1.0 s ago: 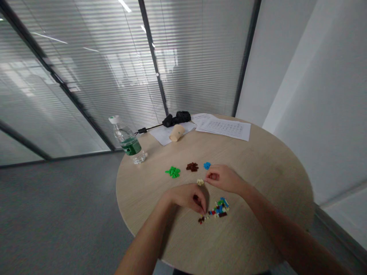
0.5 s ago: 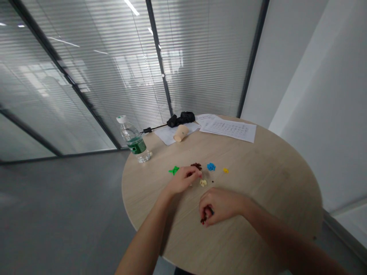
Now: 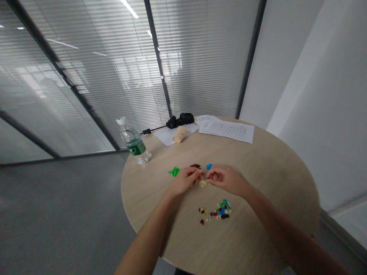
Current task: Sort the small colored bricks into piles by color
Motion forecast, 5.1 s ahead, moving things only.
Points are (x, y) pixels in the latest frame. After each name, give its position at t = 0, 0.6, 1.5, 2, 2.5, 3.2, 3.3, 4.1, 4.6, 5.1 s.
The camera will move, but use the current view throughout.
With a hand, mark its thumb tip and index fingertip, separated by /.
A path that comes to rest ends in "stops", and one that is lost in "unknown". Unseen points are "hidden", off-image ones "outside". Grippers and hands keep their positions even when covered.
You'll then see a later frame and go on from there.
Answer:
small brown brick: (207, 180) (193, 166) hidden hidden hidden hidden hidden hidden hidden hidden
small brown brick: (202, 212) (202, 212) (202, 212) (202, 211) (202, 211) (198, 210) (198, 206) (206, 170) (192, 165) hidden
left hand: (202, 171)/(201, 181) (193, 165)/(195, 165) (191, 163)/(191, 163) (190, 162)/(191, 163) (191, 163)/(192, 164) (191, 164)/(192, 165) (191, 164)/(193, 165) (206, 172)/(207, 171) (191, 164)/(192, 164) (192, 163)/(193, 163)
right hand: (207, 182)/(207, 181) (209, 173)/(206, 170) (200, 204)/(199, 206) (205, 211)/(202, 213) (206, 210)/(202, 212) (200, 211)/(197, 213) (198, 207)/(197, 210) (206, 171)/(204, 173) (210, 169)/(205, 168) (206, 175)/(203, 174)

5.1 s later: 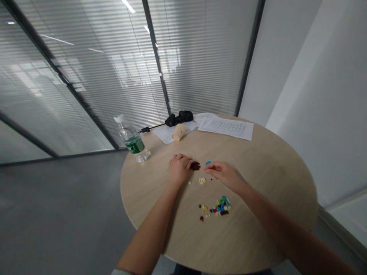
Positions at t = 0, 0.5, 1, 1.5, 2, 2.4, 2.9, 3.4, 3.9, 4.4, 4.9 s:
small brown brick: (200, 206) (199, 206) (204, 175) (202, 170) (192, 163) hidden hidden hidden hidden hidden hidden
small cream brick: (204, 206) (204, 206) (204, 206) (204, 206) (204, 206) (204, 206) (204, 206) (201, 205) (205, 176) (204, 176) hidden
left hand: (192, 161)/(192, 161) (189, 160)/(191, 161) (199, 163)/(200, 169) (206, 170)/(205, 175) (192, 161)/(192, 163) (192, 162)/(192, 163) (190, 160)/(190, 161) (192, 161)/(193, 163) (196, 164)/(197, 166) (196, 165)/(198, 166) (199, 166)/(200, 168)
right hand: (206, 172)/(203, 172) (200, 208)/(200, 207) (203, 176)/(204, 179) (205, 172)/(202, 171) (209, 170)/(204, 168) (207, 172)/(203, 173) (205, 202)/(200, 207) (202, 205)/(200, 205) (207, 174)/(207, 176) stops

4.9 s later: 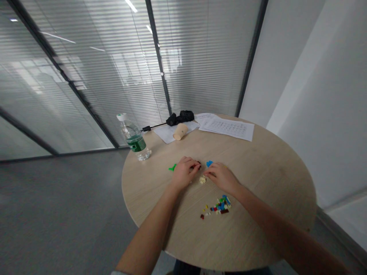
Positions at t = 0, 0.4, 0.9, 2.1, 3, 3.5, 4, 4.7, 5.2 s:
small yellow brick: (207, 206) (207, 206) (206, 205) (228, 167) hidden hidden hidden hidden hidden
small yellow brick: (205, 209) (205, 209) (205, 209) (205, 209) (206, 208) (205, 169) (221, 157) (226, 165) hidden
left hand: (199, 165)/(201, 168) (197, 165)/(199, 166) (197, 165)/(199, 165) (202, 213)/(209, 211) (207, 212)/(205, 212) (207, 167)/(204, 172) (208, 169)/(209, 169) (208, 175)/(210, 178) (214, 199)/(217, 198)
right hand: (205, 174)/(205, 177) (207, 204)/(204, 204) (208, 204)/(207, 207) (230, 169)/(227, 169) (223, 162)/(222, 162) (205, 174)/(204, 168) (222, 158)/(219, 159) (230, 167)/(226, 168) (226, 167)/(224, 167)

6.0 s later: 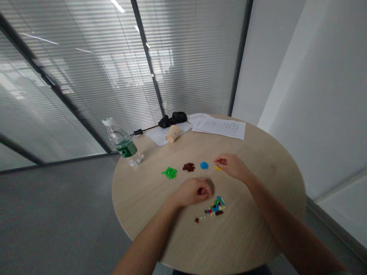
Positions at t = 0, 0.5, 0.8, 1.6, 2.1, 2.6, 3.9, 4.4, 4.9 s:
small cream brick: (210, 196) (195, 178) (195, 178) hidden hidden hidden hidden hidden hidden
small blue brick: hidden (218, 197) (218, 197) (217, 195) (213, 190) (207, 164) (208, 164) hidden hidden
left hand: (206, 195)/(210, 199) (191, 179)/(194, 180) (192, 177)/(194, 178) (194, 177)/(195, 180) (194, 177)/(198, 175) (193, 177)/(201, 178) (193, 178)/(200, 178) (211, 204)/(215, 205) (214, 208)/(218, 208)
right hand: (216, 163)/(214, 165) (210, 174)/(208, 176) (217, 191)/(214, 194) (218, 194)/(215, 196) (217, 192)/(216, 195) (207, 164)/(208, 165) (208, 163)/(208, 166) (216, 191)/(212, 194) (212, 186)/(209, 189)

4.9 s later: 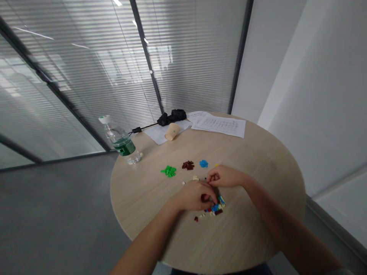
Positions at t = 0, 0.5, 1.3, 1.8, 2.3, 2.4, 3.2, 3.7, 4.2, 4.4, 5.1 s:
long brown brick: (218, 212) (220, 214) (202, 175) (187, 164) hidden hidden hidden hidden hidden hidden hidden
red brick: (209, 209) (209, 209) (209, 209) (209, 209) (209, 209) (209, 209) (203, 193) (202, 171) (202, 173) (210, 172) (211, 182)
left hand: (213, 207)/(217, 207) (220, 220)/(219, 215) (203, 177)/(203, 177) (184, 164)/(186, 163) (186, 165)/(188, 163) (186, 165)/(188, 163) (189, 164)/(191, 164) (200, 171)/(201, 180) (199, 174)/(201, 179) (197, 172)/(198, 176) (193, 172)/(196, 173)
right hand: (212, 185)/(209, 188) (210, 185)/(209, 188) (208, 172)/(205, 173) (206, 173)/(204, 175) (209, 196)/(206, 197) (210, 201)/(207, 201) (206, 197)/(203, 198) (202, 174)/(202, 175) (203, 175)/(202, 176) (212, 174)/(210, 175) (212, 187)/(210, 187)

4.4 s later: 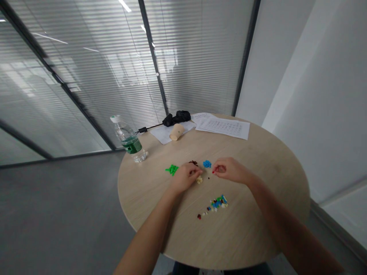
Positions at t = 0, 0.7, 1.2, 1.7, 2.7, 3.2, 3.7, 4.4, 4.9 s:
red brick: (213, 172) (215, 182) (218, 178) (218, 178) (218, 178) (218, 178) (218, 178) (218, 178) hidden
small brown brick: (199, 216) (199, 216) (199, 216) (199, 213) (202, 170) (191, 163) hidden hidden hidden
small dark brown brick: (208, 209) (208, 209) (208, 209) (208, 209) (208, 209) (208, 209) (208, 209) (205, 205) (203, 170)
left hand: (200, 172)/(201, 175) (197, 171)/(200, 172) (197, 171)/(199, 172) (197, 171)/(199, 172) (202, 170)/(202, 175) (190, 163)/(190, 163) (191, 163)/(191, 162) (192, 162)/(193, 163) (206, 171)/(203, 177)
right hand: (215, 174)/(213, 174) (215, 187)/(213, 187) (201, 219)/(196, 218) (201, 213)/(198, 216) (204, 172)/(204, 172) (207, 169)/(203, 169) (207, 191)/(204, 193) (208, 205)/(207, 208) (204, 172)/(205, 173)

